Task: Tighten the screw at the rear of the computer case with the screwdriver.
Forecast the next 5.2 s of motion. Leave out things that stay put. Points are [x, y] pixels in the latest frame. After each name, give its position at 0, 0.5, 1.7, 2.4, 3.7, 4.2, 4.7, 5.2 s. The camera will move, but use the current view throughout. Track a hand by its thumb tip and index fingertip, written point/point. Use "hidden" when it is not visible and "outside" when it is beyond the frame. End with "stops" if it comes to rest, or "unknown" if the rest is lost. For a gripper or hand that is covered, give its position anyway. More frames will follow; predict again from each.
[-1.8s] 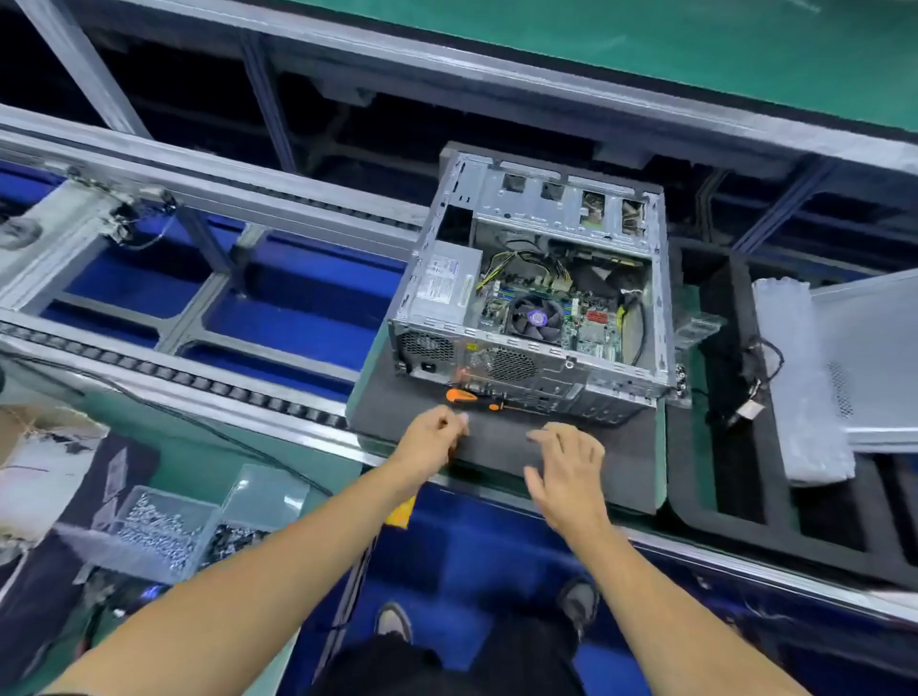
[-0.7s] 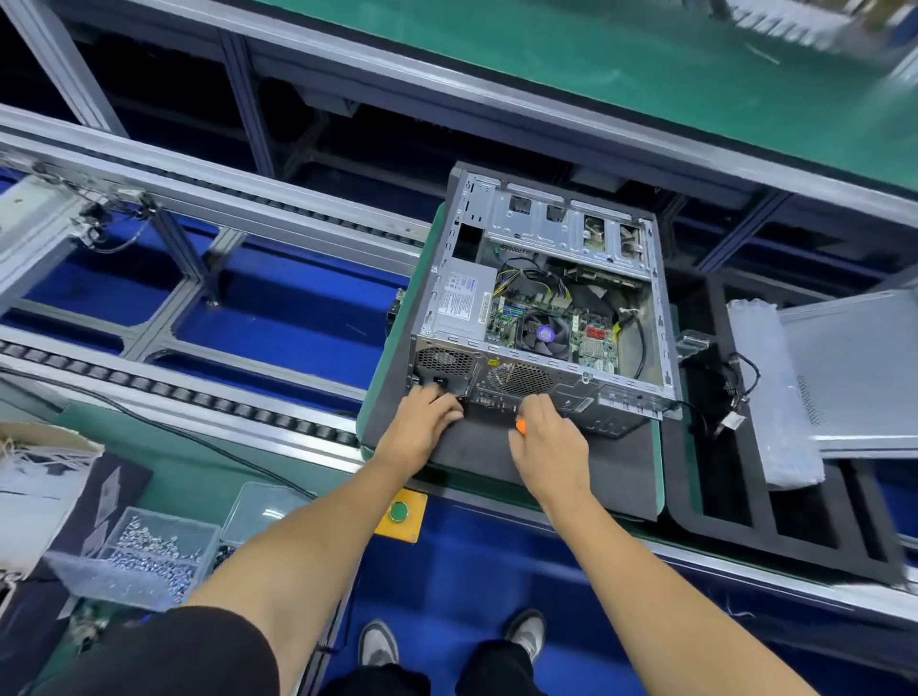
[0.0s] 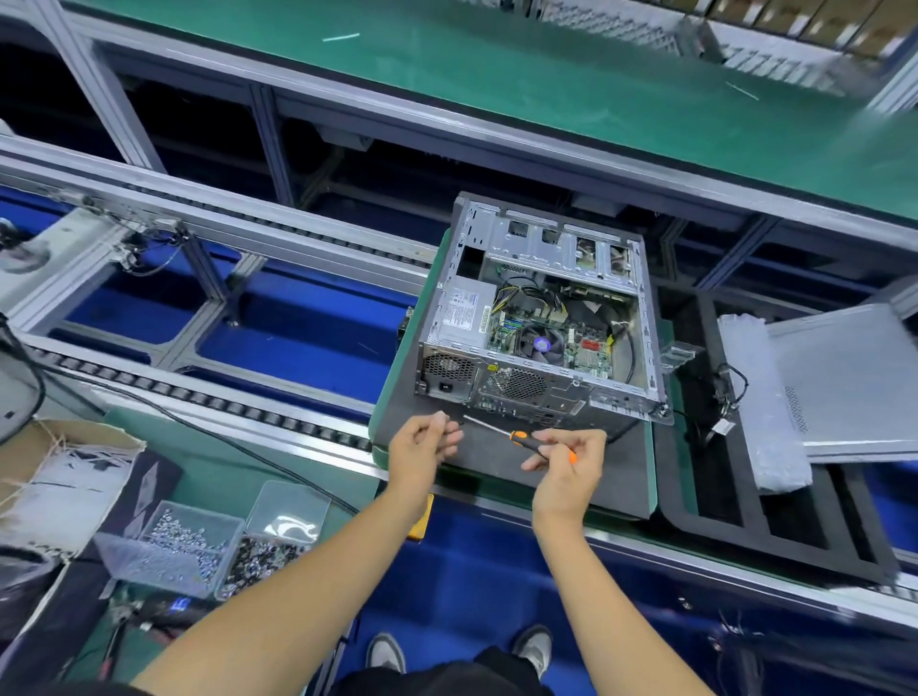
orange and black screwdriver: [522, 438] [517, 449] [561, 362] [599, 309] [590, 362] [585, 404] [570, 457] [564, 468]
small black screw: hidden [455, 419] [558, 303] [589, 265] [583, 296] [580, 341] [569, 395] [560, 405]
left hand: [441, 419]/[448, 426] [446, 416]/[460, 421] [561, 289]/[560, 304] [519, 367]/[519, 378] [554, 361]/[548, 367] [559, 357]/[546, 365] [557, 358]/[548, 376] [558, 358]/[553, 378]
right hand: [554, 449]/[559, 441] [549, 462]/[555, 455] [554, 385]/[563, 394] [591, 330]/[604, 336] [590, 388]/[595, 399] [581, 424]/[581, 437] [562, 481]/[557, 477] [557, 492]/[552, 490]

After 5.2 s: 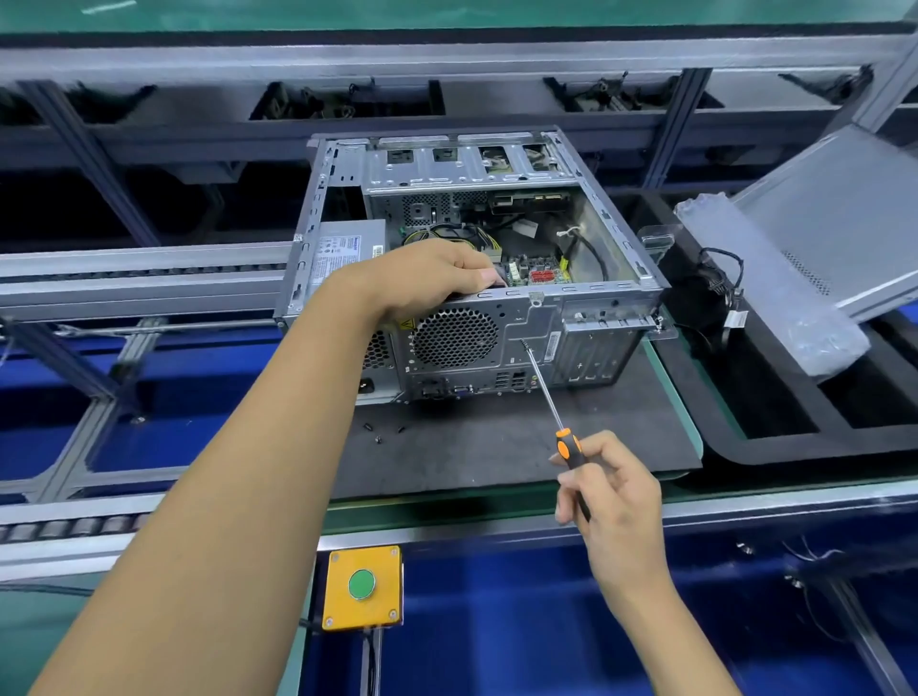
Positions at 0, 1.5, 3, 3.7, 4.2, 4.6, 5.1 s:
orange and black screwdriver: [562, 433] [532, 413] [528, 399] [528, 396] [533, 388] [529, 385] [523, 387]
small black screw: [525, 343] [502, 324] [500, 313] [501, 316] hidden hidden hidden
left hand: [498, 276]/[501, 305] [487, 277]/[487, 293] [497, 321]/[508, 292] [500, 317]/[511, 286] [498, 319]/[491, 289] [500, 312]/[497, 284] [493, 319]/[492, 285]
right hand: [565, 475]/[557, 474] [532, 453]/[526, 457] [530, 439]/[521, 441] [536, 429]/[538, 451] [539, 421]/[555, 432] [543, 416]/[537, 429] [531, 421]/[525, 435]

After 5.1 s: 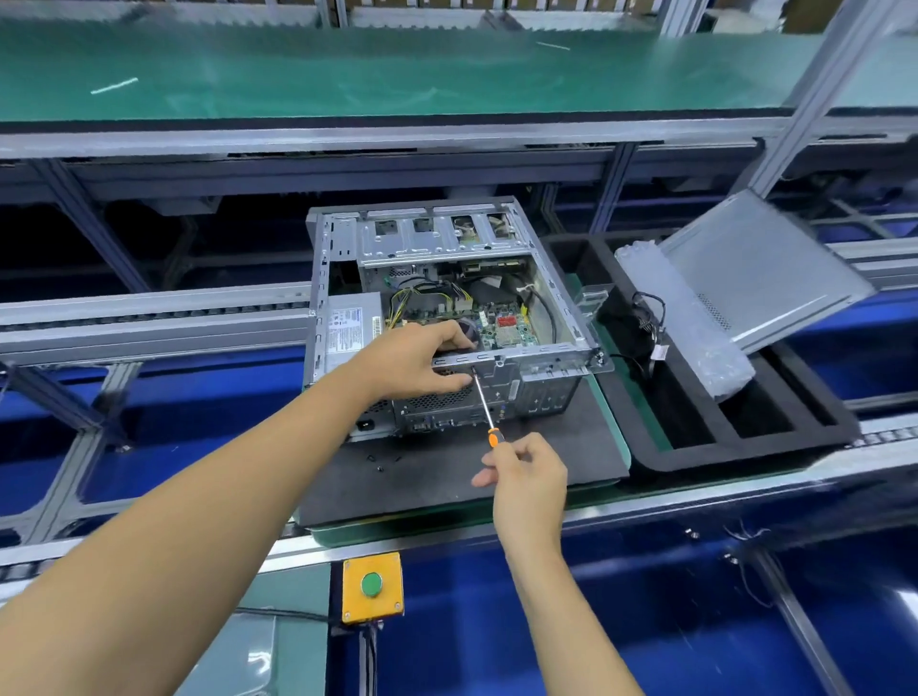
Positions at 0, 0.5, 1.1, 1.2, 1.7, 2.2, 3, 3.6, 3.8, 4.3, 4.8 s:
right hand: [499, 456]/[495, 467] [506, 439]/[507, 464] [497, 453]/[492, 467] [498, 454]/[491, 464] [477, 454]/[472, 463] [486, 452]/[477, 458] [475, 453]/[475, 459] [475, 456]/[496, 455] [490, 447]/[500, 457] [492, 441]/[505, 451] [499, 441]/[495, 446]

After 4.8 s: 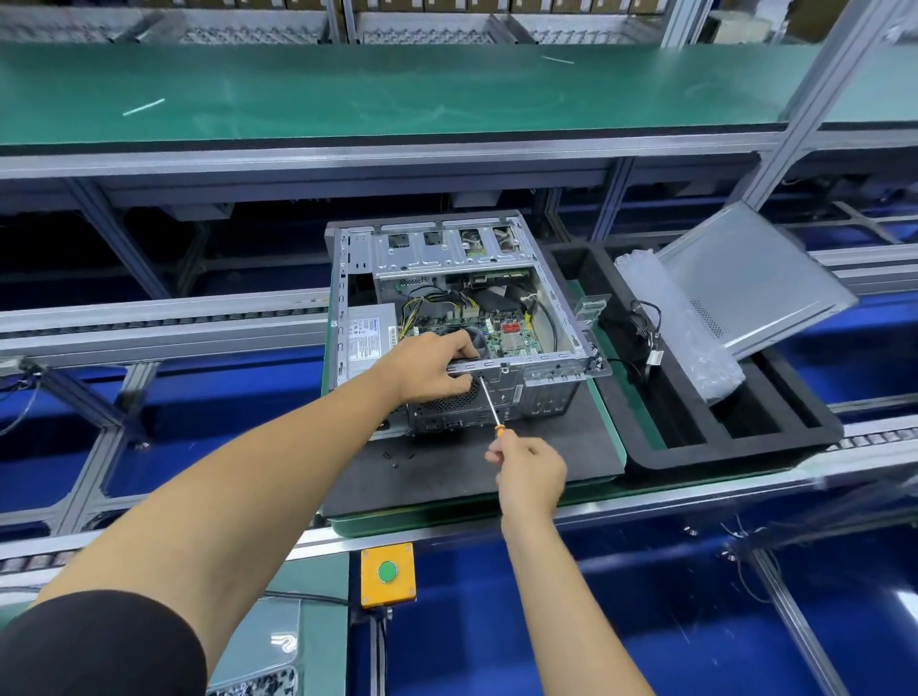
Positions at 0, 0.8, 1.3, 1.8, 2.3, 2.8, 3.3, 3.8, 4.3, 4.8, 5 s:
right hand: [503, 442]/[500, 446] [499, 436]/[513, 435] [492, 439]/[508, 439] [488, 436]/[503, 438] [483, 443]/[492, 445] [496, 445]/[504, 450] [494, 435]/[507, 438] [480, 444]/[488, 452] [484, 442]/[486, 448] [485, 433]/[496, 439] [491, 435]/[495, 444]

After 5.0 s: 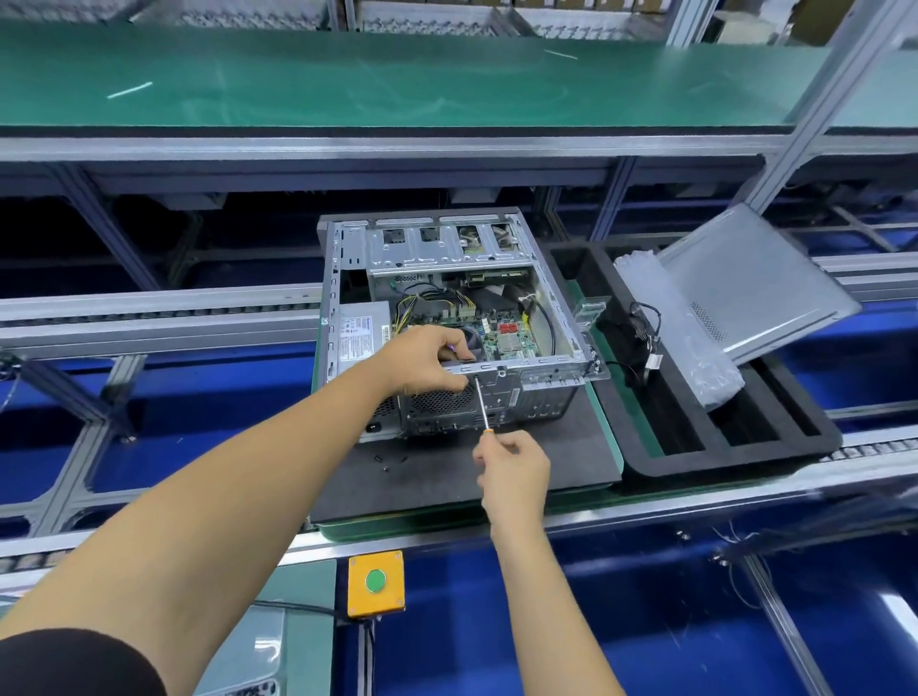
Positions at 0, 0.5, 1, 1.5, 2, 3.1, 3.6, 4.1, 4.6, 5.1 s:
orange and black screwdriver: [486, 428] [489, 435] [482, 431] [492, 431] [493, 429] [482, 467] [464, 504] [458, 502] [444, 494] [463, 492]
small black screw: hidden hidden hidden hidden hidden hidden hidden [395, 466] [399, 456] [439, 431]
left hand: [464, 386]/[467, 366] [463, 387]/[466, 368] [463, 387]/[465, 368] [463, 385]/[467, 367] [464, 384]/[467, 367] [428, 388]/[426, 372] [393, 474]/[385, 464] [388, 464]/[389, 463] [393, 455]/[405, 453] [438, 428]/[447, 432]
right hand: [486, 442]/[490, 452] [477, 453]/[485, 453] [467, 448]/[476, 454] [486, 450]/[502, 456] [491, 442]/[511, 443] [488, 475]/[494, 489] [478, 513]/[489, 520] [469, 512]/[483, 519] [457, 505]/[473, 512] [466, 503]/[474, 513]

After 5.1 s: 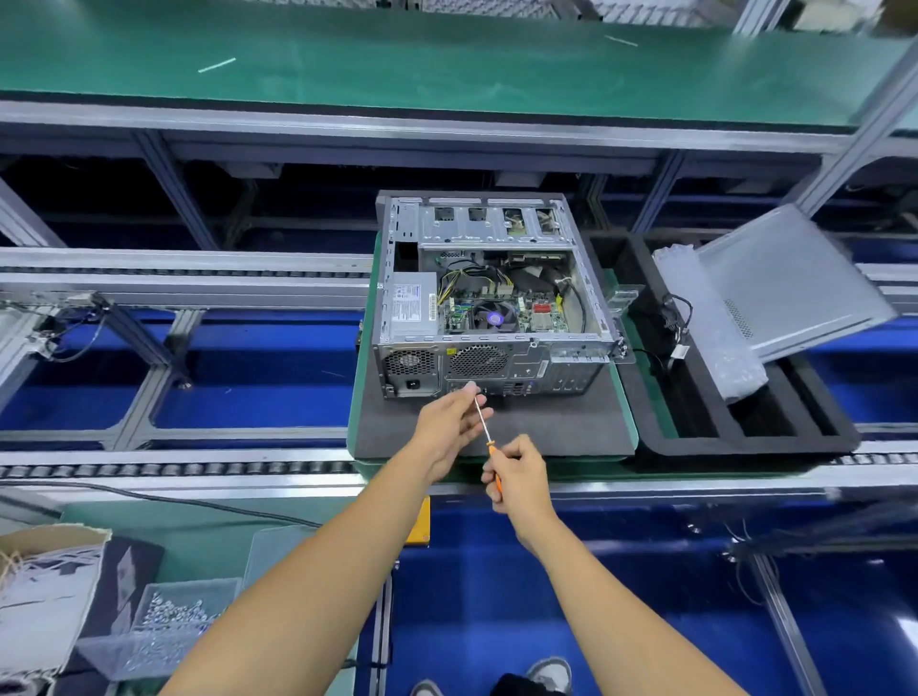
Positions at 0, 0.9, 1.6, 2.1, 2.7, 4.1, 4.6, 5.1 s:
orange and black screwdriver: [491, 445] [513, 425] stops
small black screw: [473, 392] [502, 380] stops
left hand: [473, 388]/[480, 394] [503, 383]/[509, 389] [499, 383]/[508, 387] [498, 385]/[508, 385] [494, 384]/[511, 386] [498, 378]/[515, 390] [490, 297]/[481, 291] [511, 321]/[486, 340]
right hand: [492, 455]/[499, 464] [514, 437]/[522, 445] [516, 439]/[525, 441] [516, 438]/[525, 442] [513, 440]/[523, 446] [518, 434]/[526, 439] [515, 430]/[528, 438] [517, 434]/[508, 445]

